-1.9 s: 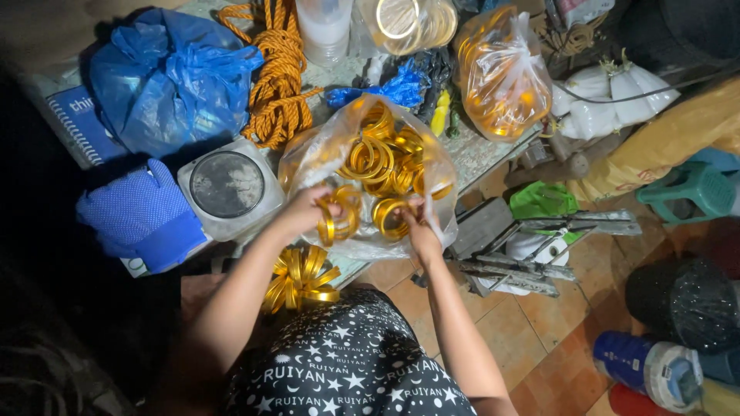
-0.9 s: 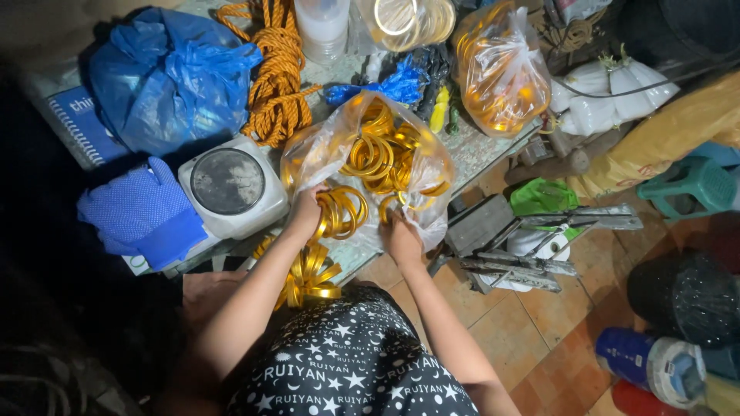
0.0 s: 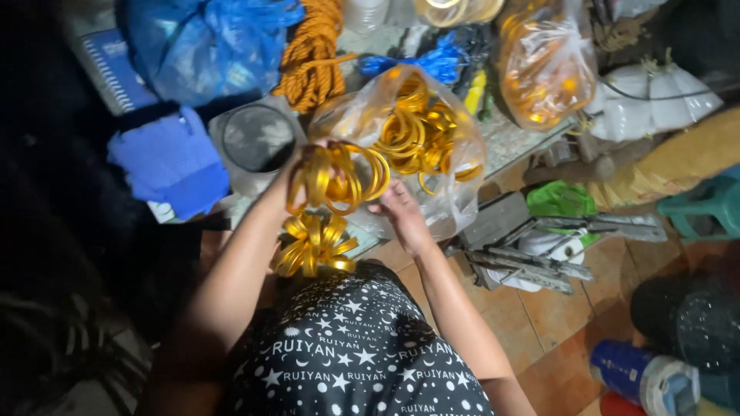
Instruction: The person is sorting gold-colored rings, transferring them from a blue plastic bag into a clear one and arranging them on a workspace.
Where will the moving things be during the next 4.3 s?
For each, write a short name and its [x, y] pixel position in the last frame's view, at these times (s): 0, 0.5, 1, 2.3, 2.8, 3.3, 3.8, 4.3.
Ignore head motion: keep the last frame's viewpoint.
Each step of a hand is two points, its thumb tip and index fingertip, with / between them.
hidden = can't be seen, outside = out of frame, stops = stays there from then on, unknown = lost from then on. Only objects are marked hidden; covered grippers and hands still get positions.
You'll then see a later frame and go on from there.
open clear plastic bag: [401, 153] [401, 153] [401, 153] [402, 142] [411, 140] [411, 143] [411, 143] [401, 141]
large bunch of gold rings: [335, 177] [272, 207] [287, 202] [299, 205] stops
small stack of gold rings: [372, 179] [340, 207] [313, 229] [358, 220] stops
pair of gold rings: hidden hidden hidden hidden [432, 186] [414, 170] [420, 169] [349, 145]
left hand: [316, 173]/[323, 169] [266, 200]/[277, 195] [282, 201]/[293, 197] [404, 192]/[413, 199] [398, 173]/[397, 174] [397, 162]/[394, 152] [411, 165]/[406, 147] [347, 162]/[339, 144]
right hand: [384, 190]/[378, 184] [307, 239]/[317, 225] [326, 221]/[332, 222] [423, 187]/[423, 188] [445, 184]/[446, 183] [442, 177]/[435, 173] [462, 154]/[451, 157] [350, 161]/[355, 141]

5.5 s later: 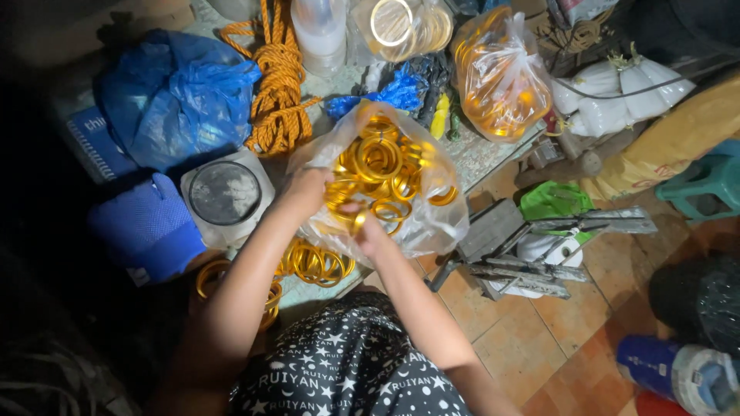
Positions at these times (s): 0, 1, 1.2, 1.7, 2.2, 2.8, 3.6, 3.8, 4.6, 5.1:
open clear plastic bag: [379, 179] [373, 179] [373, 179] [375, 176] [374, 179] [368, 182] [385, 177] [383, 177] [384, 181] [358, 194]
thick gold ring: [360, 222] [401, 232] [438, 233] [438, 229] [362, 212] hidden hidden hidden hidden hidden
gold ring: hidden [364, 194] [323, 169] hidden hidden hidden hidden hidden hidden hidden
bunch of gold rings: hidden hidden hidden hidden hidden [335, 211] [344, 176] [342, 178] [305, 198] [231, 282]
left hand: [322, 188]/[335, 187] [383, 227]/[376, 199] [351, 206]/[343, 180] [360, 211]/[343, 183] [347, 210]/[348, 191] [301, 256]/[303, 247] [332, 212]/[324, 164] [326, 176]/[328, 164] [283, 240]/[274, 224] [225, 318]/[212, 313]
right hand: [340, 200]/[335, 206] [391, 223]/[399, 197] [430, 211]/[430, 195] [420, 213]/[423, 207] [391, 219]/[398, 208] [379, 222]/[388, 210] [393, 185]/[391, 167] [385, 186]/[386, 169] [370, 186]/[368, 174] [302, 236]/[303, 238]

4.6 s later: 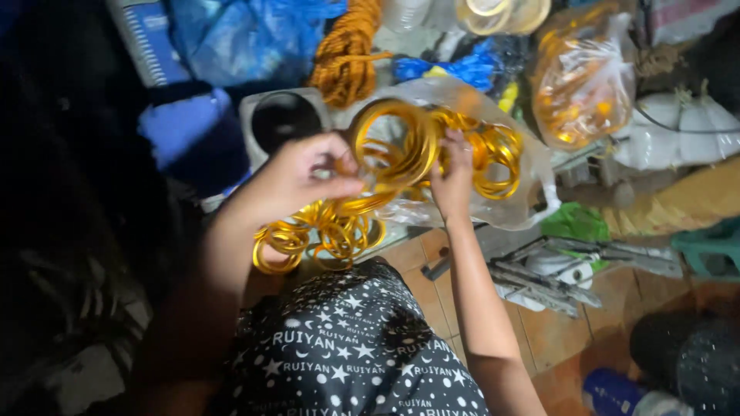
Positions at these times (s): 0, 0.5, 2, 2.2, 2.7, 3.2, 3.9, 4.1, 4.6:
open clear plastic bag: [453, 156] [434, 162] [448, 156] [449, 151] [442, 142] [451, 144] [460, 132] [447, 136] [447, 129]
bunch of gold rings: [391, 150] [277, 220] [368, 184] stops
tied bundle of gold rings: hidden [467, 154] [467, 154] [475, 149] [509, 146] [518, 148] [494, 152] [495, 151] [483, 147]
left hand: [363, 187]/[354, 169] [272, 252]/[258, 243] [372, 225]/[373, 222] [437, 156]/[444, 151] [405, 121]/[395, 115] [456, 156]/[440, 144] [461, 134]/[457, 138] [452, 158]/[448, 165] [450, 143]/[442, 143]
right hand: [434, 158]/[436, 145] [362, 190]/[363, 193] [429, 174]/[429, 165] [446, 174]/[470, 155] [498, 147]/[516, 141] [505, 151]/[522, 150] [488, 147]/[503, 147] [485, 148]/[502, 146] [471, 160]/[477, 156]

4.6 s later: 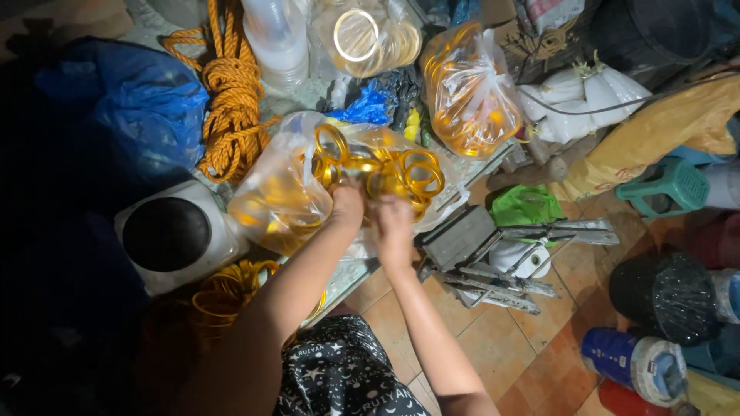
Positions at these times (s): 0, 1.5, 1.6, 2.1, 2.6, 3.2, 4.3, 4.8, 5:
open clear plastic bag: [345, 183] [344, 187] [344, 188] [339, 204] [339, 204] [344, 195] [357, 202] [352, 203] [347, 205]
pair of thin gold rings: hidden [340, 193] [339, 194] [339, 232] [274, 291] hidden hidden hidden hidden
cluster of gold rings: hidden hidden hidden hidden hidden [315, 182] [369, 185] [350, 157] [357, 166]
left hand: [358, 189]/[352, 190] [322, 195]/[321, 172] [319, 196]/[321, 174] [309, 220]/[311, 202] [273, 273]/[276, 271] [352, 232]/[356, 238] [362, 192]/[363, 191] [345, 179]/[335, 161] [345, 189]/[351, 145]
right hand: [373, 211]/[376, 207] [350, 193]/[361, 191] [362, 199]/[366, 198] [374, 236]/[370, 230] [309, 289]/[307, 276] [359, 242]/[354, 237] [473, 207]/[474, 193] [467, 220]/[473, 176] [460, 229]/[465, 180]

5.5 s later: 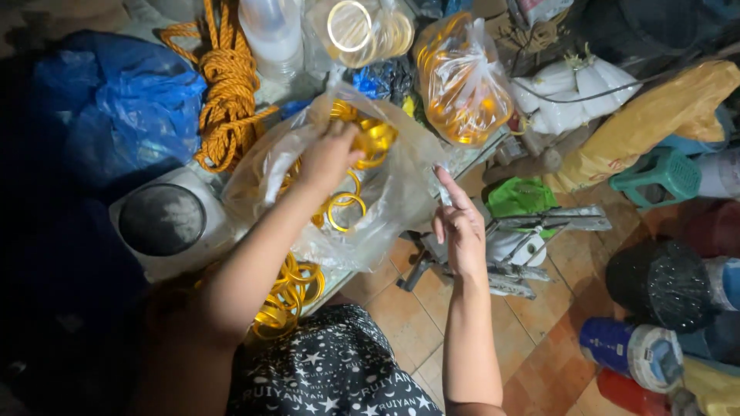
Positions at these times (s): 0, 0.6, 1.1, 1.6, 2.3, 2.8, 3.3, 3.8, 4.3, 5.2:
open clear plastic bag: [341, 179] [355, 189] [341, 190] [333, 196] [333, 195] [333, 195] [333, 195] [333, 195] [333, 195] [332, 204]
tied bundle of gold rings: [338, 203] [300, 212] [343, 203] [327, 225] [310, 215] [310, 215] [310, 215] [310, 215] [310, 215] hidden
cluster of gold rings: [368, 136] [371, 191] stops
small bunch of gold rings: hidden hidden hidden hidden [334, 184] [375, 184] [379, 211] [271, 289] [205, 330] [256, 309]
left hand: [362, 156]/[356, 135] [268, 236]/[265, 233] [246, 237]/[248, 233] [271, 167]/[279, 153] [271, 180]/[300, 175] [281, 163]/[288, 156] [292, 176]/[281, 173] [252, 274]/[259, 252] [208, 287]/[215, 276] [290, 224]/[289, 220]
right hand: [448, 214]/[445, 171] [323, 223]/[317, 216] [343, 234]/[359, 200] [311, 267]/[311, 228] [356, 175]/[351, 163] [391, 184]/[392, 173] [409, 203]/[403, 196] [337, 260]/[315, 252] [232, 338]/[230, 288] [318, 296]/[309, 271]

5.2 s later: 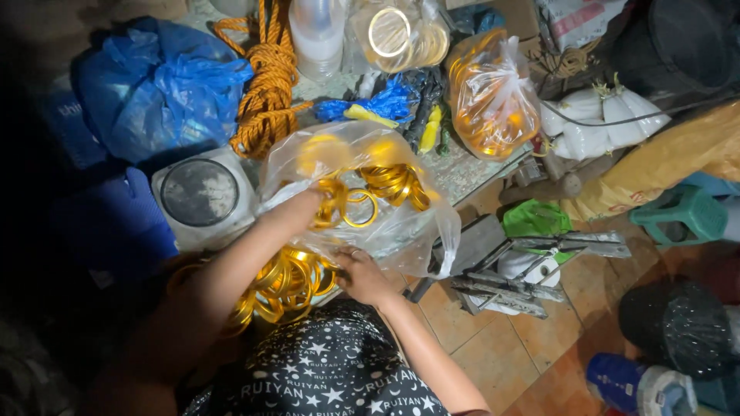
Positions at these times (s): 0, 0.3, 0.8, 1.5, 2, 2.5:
single gold ring: [358, 208] [359, 208] [367, 206] [385, 229] [378, 197] [371, 208]
single gold ring: hidden [324, 189] [316, 199] [385, 194] [378, 190] [371, 204]
left hand: [316, 211]/[315, 208] [326, 183]/[308, 172] [315, 194]/[305, 181] [369, 193]/[371, 176] [351, 191]/[360, 182] [361, 203]/[364, 194]
right hand: [336, 283]/[330, 257] [354, 217]/[356, 213] [346, 209]/[342, 206] [405, 217]/[403, 206] [377, 228]/[363, 222] [392, 218]/[419, 194]

